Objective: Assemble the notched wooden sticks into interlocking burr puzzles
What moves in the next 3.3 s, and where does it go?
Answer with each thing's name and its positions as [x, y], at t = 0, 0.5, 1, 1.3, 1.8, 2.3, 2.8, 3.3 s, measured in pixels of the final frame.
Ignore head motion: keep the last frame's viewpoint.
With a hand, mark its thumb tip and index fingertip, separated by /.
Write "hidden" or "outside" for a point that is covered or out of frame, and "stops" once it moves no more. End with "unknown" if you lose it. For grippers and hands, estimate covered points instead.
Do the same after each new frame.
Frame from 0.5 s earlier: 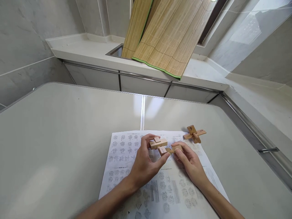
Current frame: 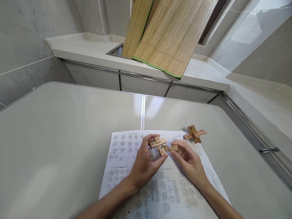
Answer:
partly assembled wooden burr puzzle: [159, 145] [162, 149] [164, 153] [164, 153] [165, 155] [167, 155] [170, 158] [175, 145]
notched wooden stick: [171, 148] [170, 149] [169, 152] [170, 154] [170, 155] [171, 154] [174, 159] [177, 144]
left hand: [166, 156]/[159, 138] [165, 160]/[163, 139] [165, 162]/[167, 142] [166, 163]/[168, 142] [171, 168]/[168, 141] [173, 170]/[169, 141] [174, 172]/[173, 145] [170, 163]/[165, 138]
right hand: [173, 151]/[171, 146] [173, 153]/[172, 147] [172, 155]/[169, 149] [172, 157]/[170, 150] [173, 158]/[170, 151] [179, 152]/[173, 145] [177, 150]/[178, 164] [183, 142]/[183, 158]

